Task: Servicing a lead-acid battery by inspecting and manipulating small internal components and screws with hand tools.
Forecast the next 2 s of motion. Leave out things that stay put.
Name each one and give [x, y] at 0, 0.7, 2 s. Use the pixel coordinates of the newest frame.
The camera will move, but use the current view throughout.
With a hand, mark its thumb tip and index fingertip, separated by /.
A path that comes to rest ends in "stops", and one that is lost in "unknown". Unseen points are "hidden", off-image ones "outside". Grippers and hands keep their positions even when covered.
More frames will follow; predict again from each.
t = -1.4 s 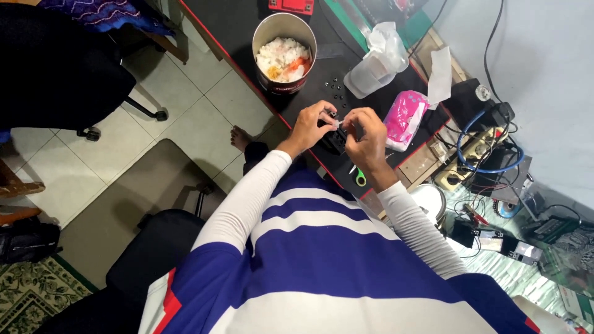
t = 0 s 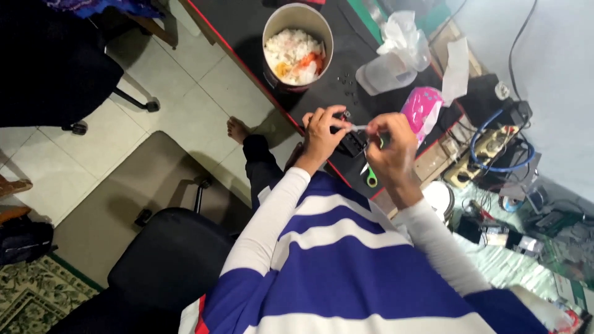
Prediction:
left hand: [350, 129]/[345, 108] [351, 128]/[345, 111] [350, 135]/[357, 118]

